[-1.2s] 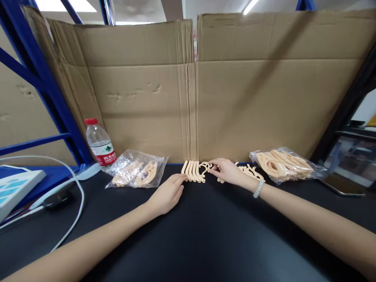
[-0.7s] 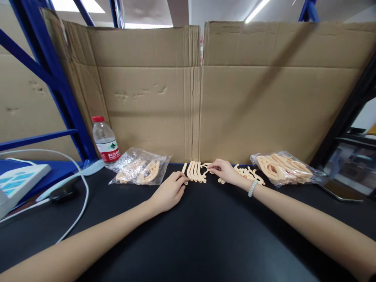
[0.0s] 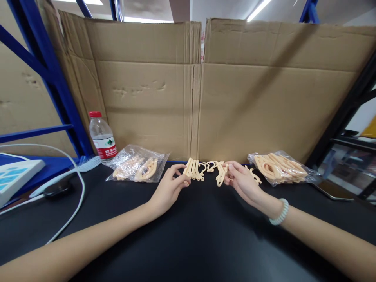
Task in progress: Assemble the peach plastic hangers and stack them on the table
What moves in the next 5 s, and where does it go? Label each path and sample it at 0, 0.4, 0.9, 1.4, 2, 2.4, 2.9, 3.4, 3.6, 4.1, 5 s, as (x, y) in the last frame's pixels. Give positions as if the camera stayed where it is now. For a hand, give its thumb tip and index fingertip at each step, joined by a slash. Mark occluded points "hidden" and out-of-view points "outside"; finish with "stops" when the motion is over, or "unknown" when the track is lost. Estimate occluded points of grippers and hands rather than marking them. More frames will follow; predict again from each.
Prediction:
peach plastic hanger arm: (186, 172) (199, 180) (196, 175) (186, 177) (191, 186) (194, 190) (194, 192) (190, 180) (193, 179) (192, 179) (191, 176)
peach plastic hanger hook: (221, 166) (212, 182) (221, 182) (221, 180) (217, 181) (216, 181) (217, 182) (217, 178) (216, 177) (209, 176) (207, 174)
left hand: (185, 180)/(190, 184) (204, 203)/(202, 203) (198, 187)/(188, 185) (201, 188)/(196, 186) (208, 190)/(205, 188) (209, 193)/(207, 192) (212, 195)/(207, 196) (209, 190)/(200, 186) (210, 192)/(201, 185) (210, 190)/(204, 186) (209, 189)/(202, 184)
right hand: (228, 163)/(224, 167) (224, 176)/(221, 179) (220, 185)/(223, 184) (219, 185)/(220, 187) (213, 188)/(212, 188) (213, 188)/(212, 189) (212, 190)/(214, 191) (212, 187)/(211, 190) (211, 187)/(210, 190) (220, 176)/(217, 177) (230, 159)/(227, 159)

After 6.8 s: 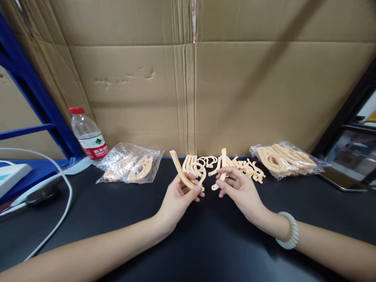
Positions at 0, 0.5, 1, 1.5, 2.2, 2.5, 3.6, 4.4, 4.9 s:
peach plastic hanger arm: (182, 175) (184, 178) (187, 179) (185, 180) (180, 181) (190, 193) (188, 198) stops
peach plastic hanger hook: (203, 172) (202, 179) (201, 181) (204, 181) (206, 173) (217, 175) (213, 181) stops
peach plastic hanger arm: (223, 172) (222, 174) (222, 178) (222, 181) (229, 184) (235, 188) (231, 197) stops
left hand: (204, 186)/(195, 180) (207, 190)/(197, 182) (208, 195)/(198, 184) (210, 196)/(196, 191) (199, 187)/(189, 185) (181, 189)/(176, 185) (177, 198)/(179, 198) stops
right hand: (217, 181)/(218, 173) (214, 185)/(213, 183) (211, 192)/(210, 186) (210, 198)/(210, 194) (225, 185)/(228, 179) (238, 184)/(241, 170) (239, 196)/(238, 195) (241, 196)/(242, 196) (240, 195)/(242, 195)

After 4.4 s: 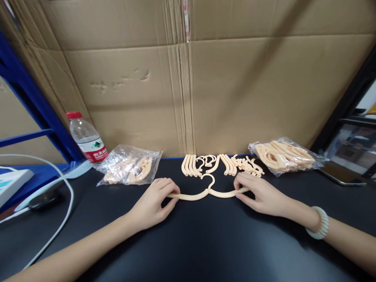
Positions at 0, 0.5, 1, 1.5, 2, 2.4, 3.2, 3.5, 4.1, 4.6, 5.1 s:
peach plastic hanger arm: (183, 165) (183, 165) (183, 165) (183, 165) (183, 165) (183, 165) (183, 165) (183, 165) (183, 164) (183, 162) (182, 154)
peach plastic hanger hook: hidden hidden hidden hidden hidden hidden hidden (202, 162) (201, 160) (209, 145) (219, 141)
left hand: (176, 196)/(178, 199) (176, 196)/(179, 199) (177, 196)/(179, 198) (177, 195)/(180, 198) (177, 195)/(180, 197) (177, 196)/(180, 198) (177, 196)/(180, 198) (178, 187)/(182, 181) (187, 164)/(185, 160) (186, 164)/(184, 159) (185, 161)/(186, 157)
right hand: (240, 193)/(241, 194) (239, 192)/(241, 193) (238, 192)/(241, 193) (238, 192)/(241, 192) (239, 192)/(241, 193) (239, 193)/(241, 193) (242, 193)/(246, 196) (236, 178)/(233, 178) (204, 165)/(204, 165) (214, 154)/(210, 153) (214, 156)/(214, 152)

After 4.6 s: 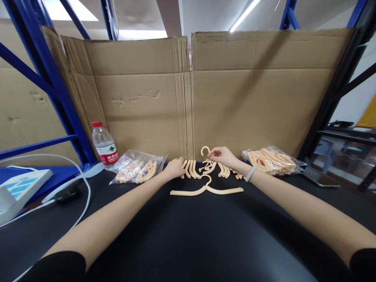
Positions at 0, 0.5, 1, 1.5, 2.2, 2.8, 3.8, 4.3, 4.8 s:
peach plastic hanger arm: (184, 166) (184, 158) (190, 185) (189, 191) (191, 194) (188, 186) (183, 188) stops
peach plastic hanger hook: (206, 150) (214, 146) (217, 176) (215, 173) (214, 174) (216, 174) (198, 177) (196, 176) (199, 178)
peach plastic hanger arm: (221, 167) (221, 167) (221, 167) (221, 167) (221, 167) (221, 167) (212, 166) (214, 157) (216, 173)
left hand: (187, 168)/(185, 163) (187, 164)/(187, 161) (198, 190)/(192, 186) (197, 193)/(193, 192) (199, 197)/(199, 194) (198, 190)/(189, 184) (204, 195)/(202, 197) (202, 194)/(200, 195) (205, 195)/(201, 196)
right hand: (211, 158)/(208, 158) (210, 160)/(211, 156) (211, 192)/(212, 189) (212, 190)/(212, 191) (210, 193)/(210, 194) (210, 188)/(208, 193) (212, 172)/(210, 172) (216, 154)/(215, 157) (219, 178)/(218, 178)

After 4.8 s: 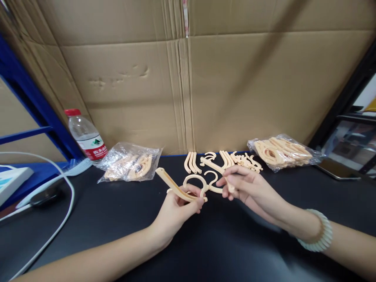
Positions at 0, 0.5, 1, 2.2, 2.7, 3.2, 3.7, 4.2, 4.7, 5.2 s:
peach plastic hanger arm: (178, 190) (178, 199) (180, 201) (180, 195) (176, 184) (188, 208) (197, 197) (196, 193) stops
peach plastic hanger hook: (200, 179) (195, 195) (196, 200) (206, 192) (199, 171) (203, 188) (214, 176) (214, 174) stops
peach plastic hanger arm: (222, 172) (239, 178) (230, 178) (230, 190) (227, 189) (233, 202) (232, 197) (231, 191) stops
left hand: (208, 199)/(203, 199) (210, 205)/(207, 203) (210, 209)/(210, 208) (211, 208)/(203, 206) (198, 186)/(186, 189) (201, 203)/(196, 201) (193, 197)/(195, 201) (189, 192)/(195, 194) stops
right hand: (227, 178)/(224, 177) (219, 193)/(217, 185) (216, 198)/(213, 189) (210, 212)/(211, 205) (236, 191)/(237, 184) (243, 200)/(245, 193) (244, 199)/(248, 193) (241, 189)/(240, 184) stops

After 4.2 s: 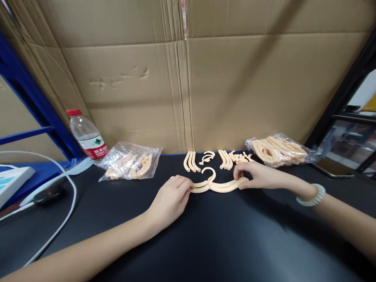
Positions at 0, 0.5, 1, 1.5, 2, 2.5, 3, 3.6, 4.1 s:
left hand: (188, 190)/(195, 191) (186, 189)/(193, 191) (186, 189)/(192, 191) (186, 188)/(192, 191) (185, 189)/(191, 191) (185, 189)/(192, 191) (185, 189)/(191, 191) (186, 189)/(193, 191) (185, 191)/(193, 183)
right hand: (239, 186)/(238, 182) (238, 186)/(237, 182) (238, 186)/(237, 182) (239, 187)/(237, 182) (239, 186)/(237, 181) (238, 186)/(237, 181) (239, 186)/(237, 181) (240, 184)/(237, 180) (231, 161)/(232, 162)

